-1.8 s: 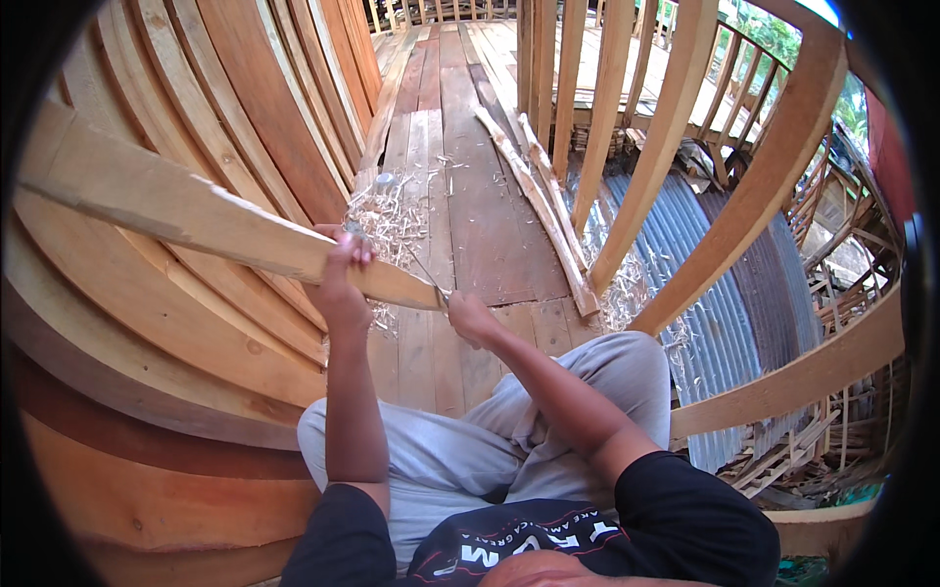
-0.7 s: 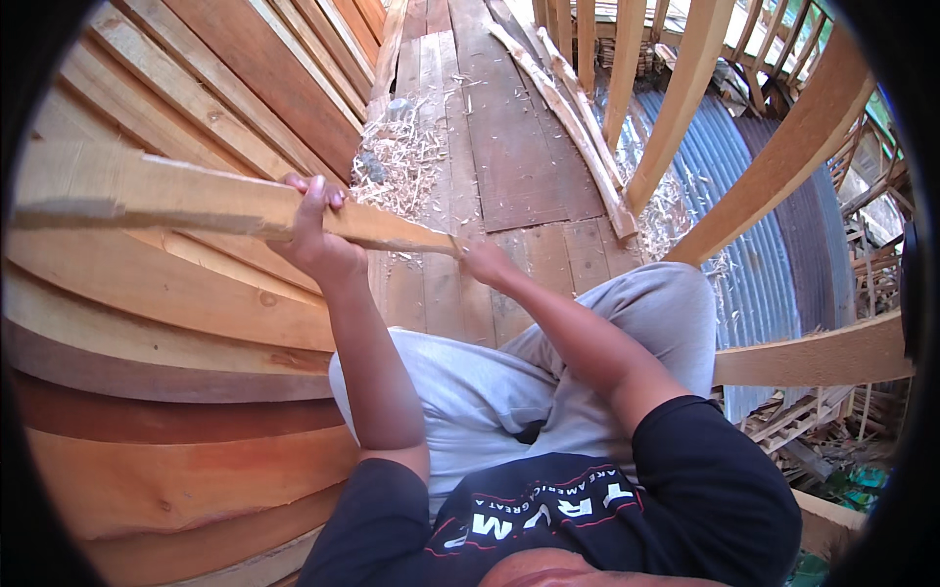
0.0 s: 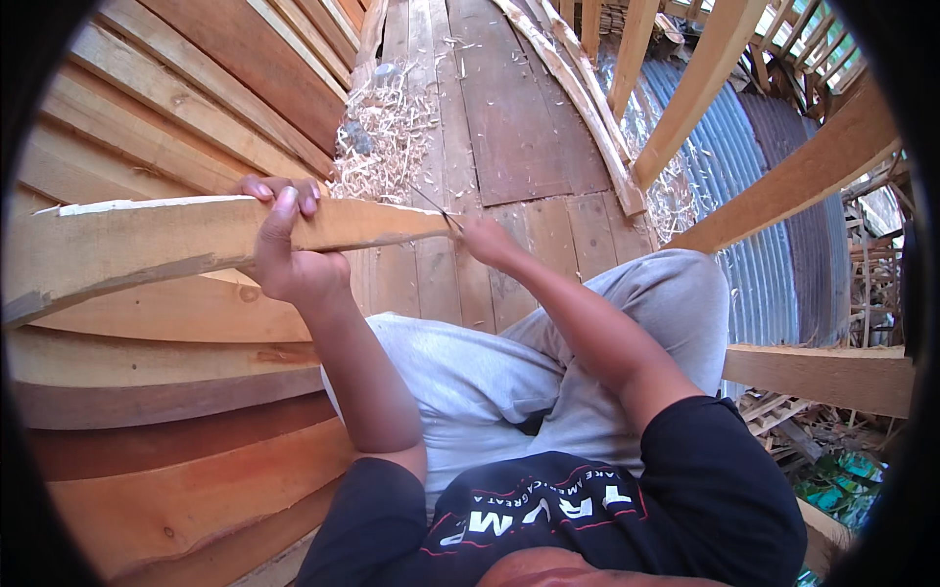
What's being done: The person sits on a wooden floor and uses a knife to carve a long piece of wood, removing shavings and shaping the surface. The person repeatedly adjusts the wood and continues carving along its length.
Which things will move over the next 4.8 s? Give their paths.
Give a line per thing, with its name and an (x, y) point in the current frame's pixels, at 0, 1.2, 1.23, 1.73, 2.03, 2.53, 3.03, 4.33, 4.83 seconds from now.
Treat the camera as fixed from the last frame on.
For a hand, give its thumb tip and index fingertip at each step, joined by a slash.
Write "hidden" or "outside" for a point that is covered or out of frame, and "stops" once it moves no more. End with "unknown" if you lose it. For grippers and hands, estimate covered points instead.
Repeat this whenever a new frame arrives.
long wooden plank: (242, 230) (214, 245) (218, 247) (226, 233) (233, 243) (241, 226) (229, 239) (240, 235) (222, 243)
knife with dark handle: (446, 219) (421, 222) (418, 223) (446, 216) (424, 219) (447, 217) (432, 228) (450, 219) (414, 216)
left hand: (286, 201)/(264, 194) (296, 216)/(271, 198) (297, 221)/(272, 202) (318, 222)/(299, 197) (316, 233)/(292, 204) (297, 215)/(274, 187) (274, 229)/(255, 200) (297, 232)/(277, 194) (270, 235)/(251, 203)
right hand: (455, 232)/(460, 239) (449, 223)/(454, 250) (440, 219)/(448, 248) (456, 220)/(463, 240) (443, 213)/(450, 233) (465, 222)/(465, 242) (446, 224)/(455, 245) (466, 228)/(468, 254) (436, 217)/(444, 253)

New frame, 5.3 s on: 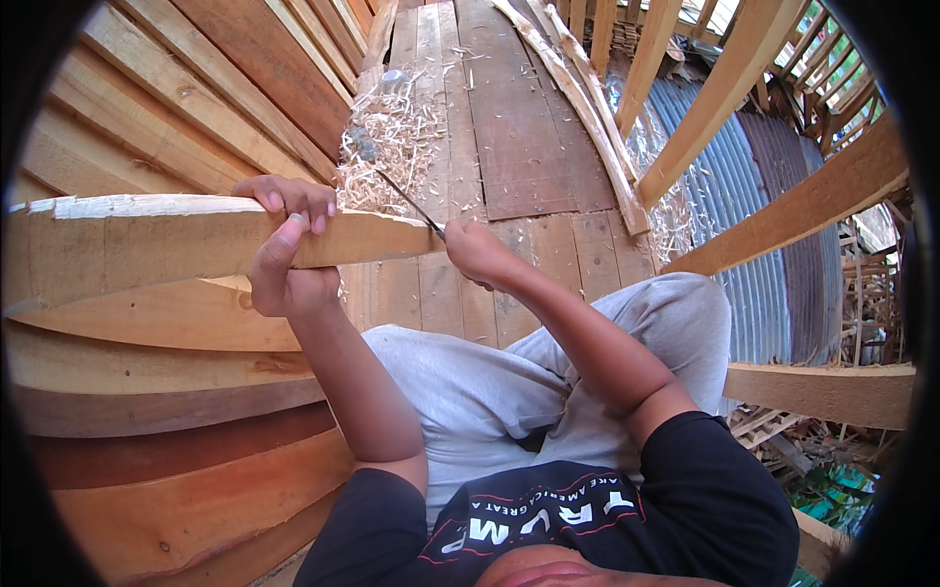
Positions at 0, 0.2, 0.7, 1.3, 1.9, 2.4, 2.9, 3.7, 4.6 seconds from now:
long wooden plank: (235, 241) (231, 242) (235, 248) (249, 232) (263, 233) (238, 228) (225, 244) (221, 253) (221, 244)
knife with dark handle: (432, 225) (430, 225) (415, 227) (462, 224) (491, 244) (485, 240) (446, 226) (424, 236) (480, 238)
left hand: (291, 237)/(272, 198) (288, 236)/(271, 198) (295, 239)/(276, 207) (309, 231)/(288, 192) (325, 233)/(306, 188) (291, 214)/(271, 188) (268, 229)/(250, 206) (263, 242)/(244, 216) (274, 233)/(251, 204)
right hand: (454, 224)/(460, 263) (453, 223)/(458, 260) (437, 225)/(446, 246) (473, 221)/(478, 251) (488, 246)/(495, 251) (488, 241)/(495, 254) (462, 221)/(468, 242) (440, 228)/(452, 248) (491, 247)/(494, 254)

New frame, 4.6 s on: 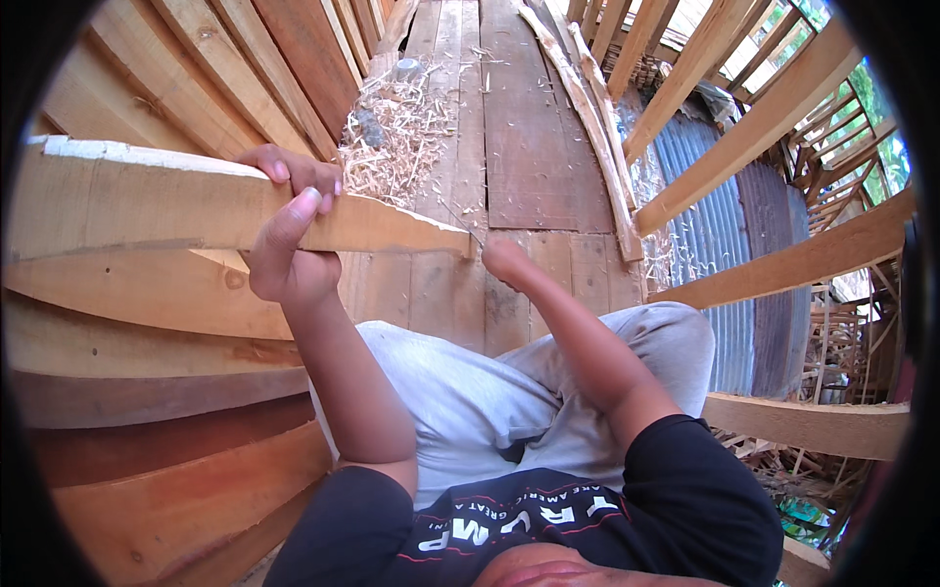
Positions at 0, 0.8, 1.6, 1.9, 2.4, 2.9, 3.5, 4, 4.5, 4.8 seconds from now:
long wooden plank: (235, 208) (313, 127) (356, 34) (361, 6) (360, 29) (333, 178) (326, 179) (341, 187) (335, 185) (347, 180)
knife with dark handle: (479, 244) (485, 239) (450, 177) (490, 238) (461, 217) (507, 230) (499, 190) (527, 214) (522, 214) (537, 214)
left hand: (305, 206)/(280, 167) (428, 201)/(414, 146) (440, 106)/(436, 73) (437, 69)/(424, 41) (461, 89)/(433, 60) (452, 177)/(417, 138) (387, 171)/(357, 144) (388, 200)/(359, 158) (393, 200)/(353, 160) (410, 200)/(369, 161)
right hand: (490, 255)/(490, 262) (497, 258)/(492, 273) (472, 196)/(463, 227) (490, 246)/(491, 248) (471, 233)/(473, 241) (522, 223)/(531, 258) (510, 197)/(514, 239) (529, 215)/(532, 233) (530, 205)/(532, 228) (538, 214)/(543, 231)

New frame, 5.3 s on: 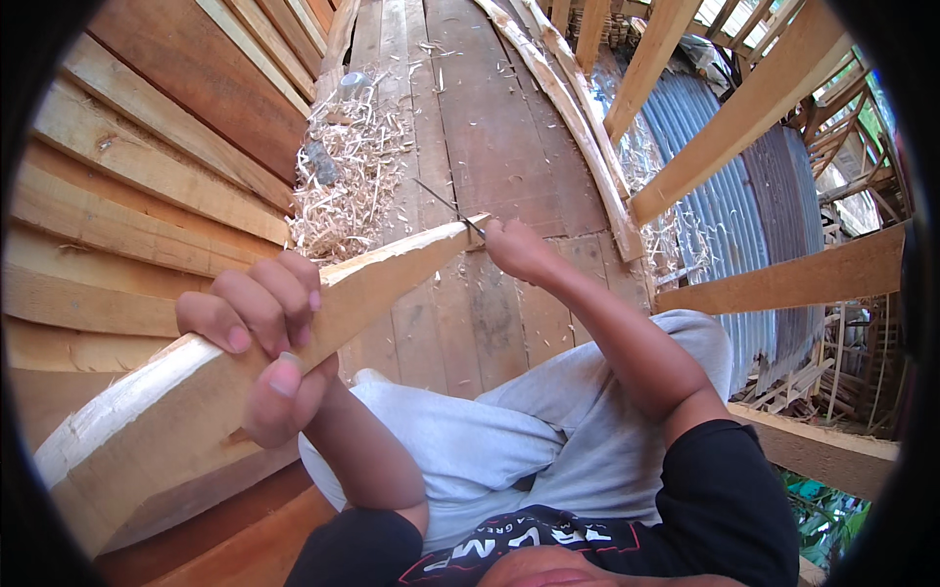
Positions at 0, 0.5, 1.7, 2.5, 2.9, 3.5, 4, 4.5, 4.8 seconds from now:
knife with dark handle: (468, 223) (473, 229) (504, 229) (469, 218) (465, 216) (467, 217) (466, 216) (499, 246) (456, 221)
left hand: (284, 376)/(231, 341) (285, 378)/(234, 347) (311, 390)/(249, 362) (312, 389)/(258, 357) (305, 371)/(252, 331) (296, 362)/(256, 323) (295, 363)/(254, 319) (298, 373)/(260, 333) (297, 373)/(254, 335)
right hand: (492, 224)/(503, 250) (485, 234)/(491, 246) (501, 223)/(513, 247) (493, 217)/(501, 239) (486, 212)/(494, 243) (486, 213)/(489, 236) (487, 215)/(489, 234) (514, 238)/(519, 257) (473, 227)/(479, 245)

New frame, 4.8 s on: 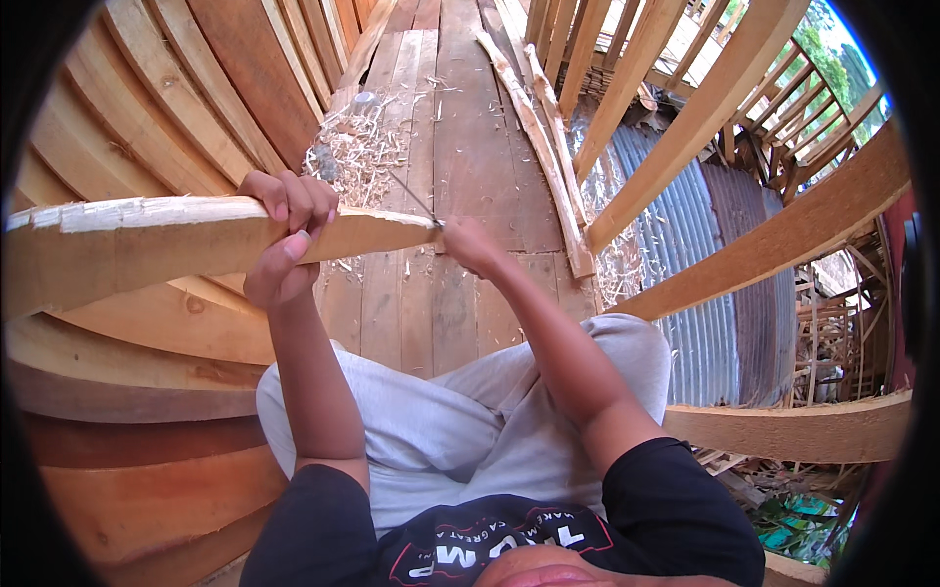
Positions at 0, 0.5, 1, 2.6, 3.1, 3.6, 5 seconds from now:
long wooden plank: (235, 238) (237, 236) (226, 262) (140, 264) (139, 246) (144, 266) (146, 302)
knife with dark handle: (433, 219) (462, 228) (470, 242) (481, 230) stops
left hand: (296, 245)/(275, 212) (297, 246)/(279, 213) (284, 250)/(272, 220) (172, 242)/(157, 220) (186, 230)/(172, 209) (198, 254)/(182, 234) (202, 291)/(180, 262)
right hand: (447, 225)/(450, 244) (475, 236)/(482, 256) (479, 232)/(481, 258) (414, 263)/(405, 224) (426, 275)/(429, 259) (432, 290)/(434, 283) (416, 285)/(415, 288)

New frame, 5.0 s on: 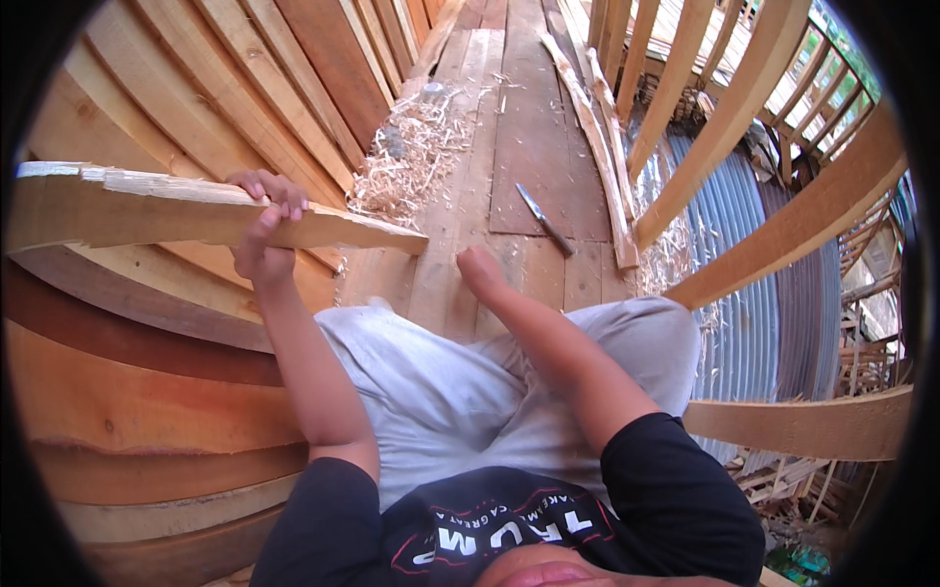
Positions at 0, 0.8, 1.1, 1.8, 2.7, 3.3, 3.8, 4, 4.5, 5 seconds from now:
long wooden plank: (220, 216) (201, 222) (200, 218) (217, 217) (215, 223) (218, 217) (215, 227) (212, 221) (218, 219) (222, 217)
knife with dark handle: (543, 220) (543, 220) (543, 220) (534, 217) (562, 206) (538, 265) (511, 275) (500, 279) (505, 275) (536, 225)
left hand: (272, 214)/(256, 190) (260, 214)/(247, 195) (263, 208)/(248, 191) (255, 211)/(241, 188) (252, 218)/(240, 194) (261, 212)/(250, 184) (257, 220)/(245, 192) (254, 216)/(241, 190) (257, 215)/(245, 189) (265, 216)/(251, 188)
right hand: (466, 263)/(464, 267) (523, 207)/(529, 200) (544, 149)/(550, 145) (555, 229)/(561, 215) (562, 228)/(566, 224) (543, 248)/(546, 244) (510, 250)/(515, 244) (507, 262)/(511, 257) (511, 258)/(515, 253) (514, 252)/(522, 245)

